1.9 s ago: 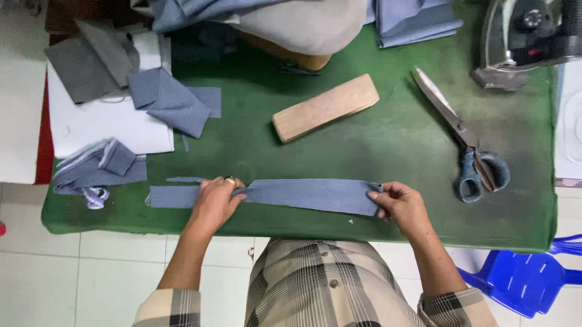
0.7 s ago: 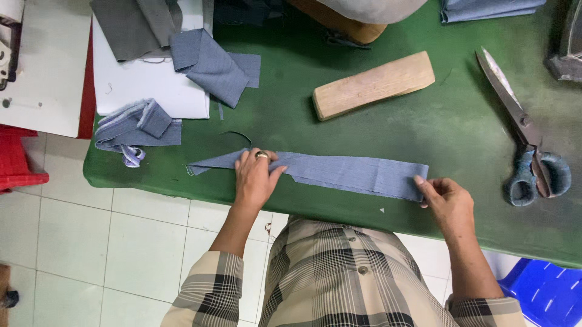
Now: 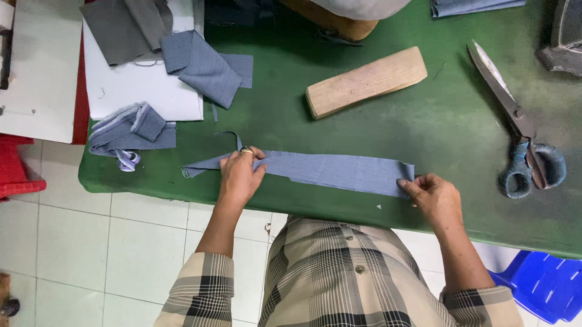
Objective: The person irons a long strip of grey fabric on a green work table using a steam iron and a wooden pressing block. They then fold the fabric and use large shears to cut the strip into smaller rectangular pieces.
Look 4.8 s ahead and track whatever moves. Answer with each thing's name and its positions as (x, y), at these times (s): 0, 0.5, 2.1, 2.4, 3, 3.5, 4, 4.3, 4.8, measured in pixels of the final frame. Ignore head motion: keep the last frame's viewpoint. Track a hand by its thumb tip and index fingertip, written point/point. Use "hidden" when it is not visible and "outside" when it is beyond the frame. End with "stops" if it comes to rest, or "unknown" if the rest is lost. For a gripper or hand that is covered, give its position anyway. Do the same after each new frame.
grey-blue fabric strip: (329, 171) (330, 173) (313, 174) stops
steam iron: (569, 25) (569, 25) (569, 25) (569, 64) (410, 188) (358, 179) (322, 172) (313, 170) (401, 187)
left hand: (264, 168)/(262, 159) (263, 168)/(261, 158) (350, 223)/(331, 188) (316, 212)/(294, 185) (320, 200)/(300, 164) (283, 192)/(258, 162) (251, 190)/(226, 169) (263, 192)/(244, 166) (306, 198)/(289, 164)

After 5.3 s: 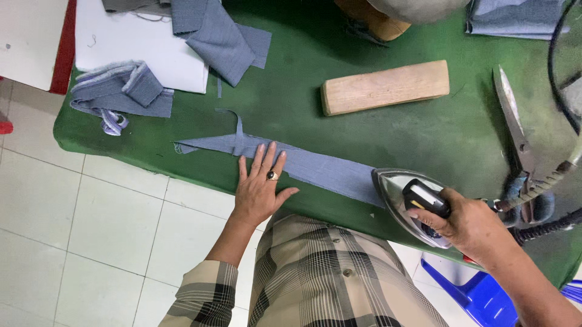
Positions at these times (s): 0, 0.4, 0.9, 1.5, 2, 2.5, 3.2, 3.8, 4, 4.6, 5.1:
steam iron: (427, 207) (397, 202) (345, 181) (344, 183) (423, 205) (434, 214) (480, 259) outside outside outside outside
wooden pressing block: (386, 88) (386, 88) (386, 88) (386, 88) (387, 85) (330, 174) (379, 193) (406, 193) (404, 192) (401, 192) (406, 201)
left hand: (298, 190)/(284, 152) (297, 188)/(283, 151) (284, 184)/(265, 150) (293, 195)/(282, 157) (391, 112)/(402, 64) (334, 196)/(358, 166) (377, 216)/(407, 183) (418, 227)/(446, 185) (418, 225)/(445, 184) (415, 221)/(438, 186) (413, 225)/(445, 197)
right hand: (413, 216)/(445, 215) (376, 220)/(412, 210) (312, 198)/(338, 183) (314, 196)/(339, 182) (412, 207)/(437, 207) (433, 213)/(454, 218) (497, 251)/(512, 271) outside outside unknown

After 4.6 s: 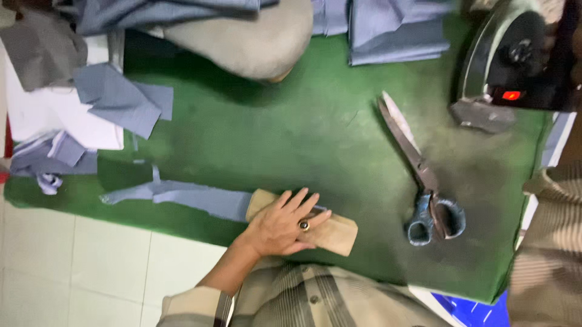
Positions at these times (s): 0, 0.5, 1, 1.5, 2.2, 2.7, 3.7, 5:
grey-blue fabric strip: (223, 202) (223, 202) (223, 202) (223, 202) (223, 202) (223, 202) (223, 202) (202, 192)
steam iron: (502, 73) (490, 75) stops
wooden pressing block: (302, 223) (301, 236) (320, 181) (285, 148) stops
large blue-handled shears: (425, 177) (425, 177) (425, 173) (339, 299) (190, 295) (197, 269) (322, 272) (395, 193)
left hand: (316, 250)/(330, 214) (311, 255)/(330, 227) (329, 200)/(350, 162) (186, 201)/(188, 203) (190, 208)/(192, 201) (198, 203)/(198, 206) (202, 179)/(201, 166) (185, 208)/(156, 192)

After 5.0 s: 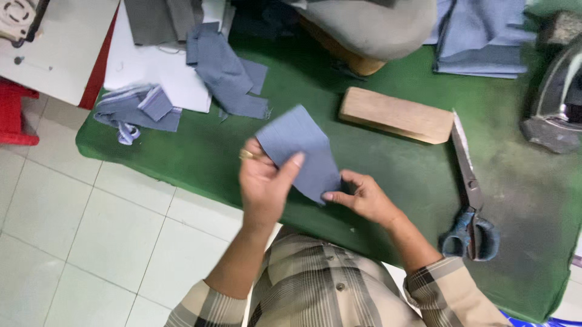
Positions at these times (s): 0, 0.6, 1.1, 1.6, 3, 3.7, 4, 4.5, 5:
grey-blue fabric strip: (305, 153) (312, 187) (319, 188) stops
large blue-handled shears: (471, 193) (471, 193) (471, 193) (471, 196) (429, 250) (433, 251) (436, 249) (440, 253) (426, 244)
left hand: (301, 159)/(277, 139) (272, 162)/(267, 149) (279, 156)/(275, 139) (348, 219)/(318, 188) (363, 225)/(319, 192) stops
right hand: (326, 203)/(327, 182) (354, 206)/(360, 213) (395, 215)/(407, 219) (459, 249)/(488, 213) (459, 286)/(449, 265) (465, 287)/(452, 270) (467, 287)/(456, 267) (479, 288)/(464, 278) (457, 277)/(465, 276)

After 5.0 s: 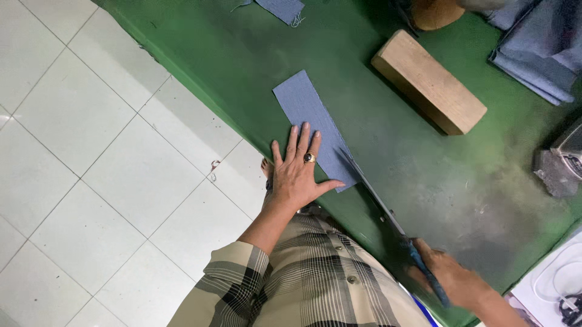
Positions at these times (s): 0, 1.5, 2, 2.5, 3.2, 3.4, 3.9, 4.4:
large blue-handled shears: (396, 225) (371, 194) (362, 180) (357, 176) (345, 157) (344, 158) (337, 148) (406, 185)
left hand: (343, 184)/(317, 131) (321, 136)/(297, 86) (320, 135)/(297, 86) (320, 134)/(296, 86) (320, 138)/(294, 84) (320, 137)/(294, 84) (319, 136)/(294, 85) (312, 109)/(297, 75)
right hand: (408, 266)/(416, 268) (382, 236)/(388, 232) (372, 222)/(381, 221) (362, 220)/(368, 222) (351, 203)/(358, 198) (351, 202)/(358, 200) (345, 192)/(352, 188) (404, 223)/(414, 213)

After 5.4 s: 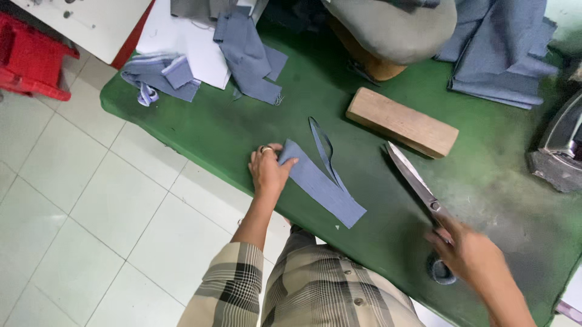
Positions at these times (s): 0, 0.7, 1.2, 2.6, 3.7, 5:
grey-blue fabric strip: (320, 184) (322, 187) (338, 163) (341, 181) (335, 179) (332, 178)
large blue-handled shears: (435, 209) (406, 185) hidden (437, 213) (389, 315) (358, 283)
thin grey-blue fabric trimming: (324, 150) (355, 81) (363, 73) stops
left hand: (296, 161)/(282, 151) (298, 161)/(289, 152) (338, 195)/(337, 176) (291, 165)/(287, 174) (374, 202)/(372, 201) (377, 208)/(380, 196)
right hand: (430, 238)/(433, 214) (369, 108)/(387, 72) (342, 158)/(343, 151) (439, 237)/(443, 230) outside (353, 326)/(340, 292)

